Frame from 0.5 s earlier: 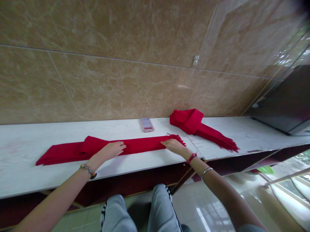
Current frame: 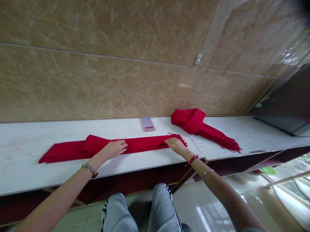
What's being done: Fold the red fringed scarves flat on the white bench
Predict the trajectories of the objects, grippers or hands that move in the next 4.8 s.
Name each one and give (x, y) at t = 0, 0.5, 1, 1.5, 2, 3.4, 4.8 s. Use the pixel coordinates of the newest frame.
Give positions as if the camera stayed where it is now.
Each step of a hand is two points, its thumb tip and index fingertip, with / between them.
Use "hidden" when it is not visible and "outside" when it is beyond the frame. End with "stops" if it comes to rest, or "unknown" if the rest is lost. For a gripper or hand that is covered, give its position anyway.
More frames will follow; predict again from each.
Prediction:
right hand: (168, 144)/(165, 143) (168, 138)/(166, 138) (170, 144)/(169, 146) (171, 145)/(171, 148) (182, 139)/(178, 139) (143, 154)/(139, 147) (150, 153)/(145, 145)

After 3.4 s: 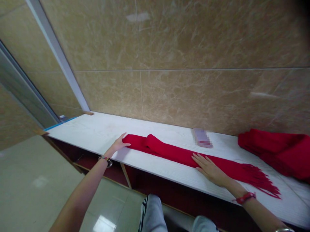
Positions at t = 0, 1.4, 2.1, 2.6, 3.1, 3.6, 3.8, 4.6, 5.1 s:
red fringed scarf: (170, 152) (164, 151) (158, 148) (156, 147) stops
left hand: (130, 144)/(127, 133) (97, 137)/(101, 131) (131, 146)/(135, 145) (129, 144)/(131, 145) (137, 146)/(140, 146) (136, 146)/(138, 147) (136, 146)/(140, 148) (146, 150)/(147, 151) (151, 152)/(156, 152)
right hand: (196, 168)/(191, 158) (204, 171)/(198, 159) (167, 155)/(165, 154) (169, 153)/(167, 153) (169, 154)/(165, 152) (168, 153)/(167, 155) (167, 153)/(167, 156) (164, 154)/(164, 156) (179, 158)/(174, 156)

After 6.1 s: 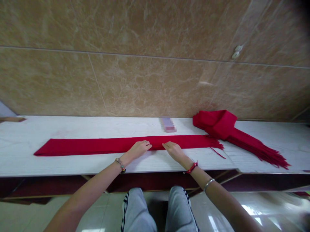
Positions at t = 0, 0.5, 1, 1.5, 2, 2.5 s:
left hand: (148, 148)/(150, 148) (147, 148)/(152, 149) (152, 146)/(156, 146) (161, 147)/(165, 141) unknown
right hand: (166, 147)/(163, 146) (166, 149)/(165, 151) (173, 150)/(168, 144) (197, 150)/(197, 142) unknown

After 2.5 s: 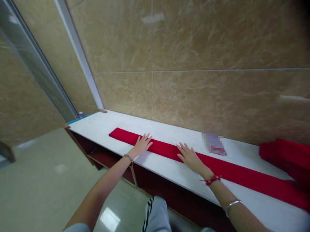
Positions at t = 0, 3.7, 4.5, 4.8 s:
red fringed scarf: (170, 151) (182, 147) (217, 96) (180, 115)
left hand: (156, 144)/(157, 138) (210, 115)/(211, 119) (165, 114)/(167, 107) (147, 109)/(150, 102)
right hand: (180, 154)/(179, 146) (218, 127)/(214, 124) outside unknown

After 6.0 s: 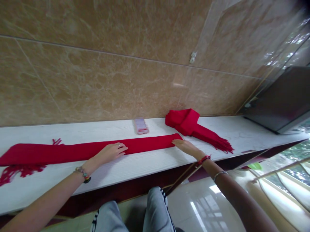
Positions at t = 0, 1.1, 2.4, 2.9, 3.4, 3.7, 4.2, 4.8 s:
red fringed scarf: (85, 151) (88, 151) (88, 152) (90, 151) (91, 151) (94, 153) (94, 154) (101, 155)
left hand: (124, 152)/(127, 149) (120, 150)/(128, 151) (140, 148)/(143, 149) (133, 152)/(141, 153) (123, 157)/(127, 157) (89, 155)/(96, 149) (24, 162)/(21, 152) outside
right hand: (177, 145)/(171, 143) (184, 143)/(181, 145) (171, 144)/(170, 146) (183, 147)/(181, 149) (180, 145)/(177, 147) (128, 153)/(124, 146) (100, 163)/(94, 155) (99, 165)/(94, 158)

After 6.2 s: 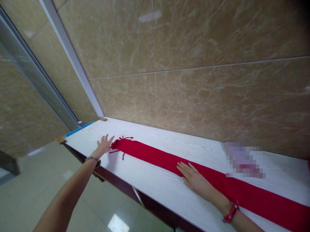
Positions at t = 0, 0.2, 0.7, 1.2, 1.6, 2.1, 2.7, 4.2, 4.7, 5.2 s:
left hand: (114, 144)/(116, 138) (129, 154)/(135, 148) (135, 143)/(136, 141) (129, 135)/(127, 133) (122, 132)/(121, 125) (117, 136)/(117, 129) (123, 135)/(128, 134) (128, 137)/(129, 138) (147, 156)/(151, 149) (152, 157)/(154, 148)
right hand: (184, 177)/(175, 168) (184, 177)/(175, 168) (182, 177)/(175, 168) (181, 178)/(175, 168) (181, 179)/(176, 169) (181, 179)/(175, 168) (181, 179)/(176, 169) (182, 178)/(176, 168) (182, 179)/(174, 168) (174, 171)/(173, 159)

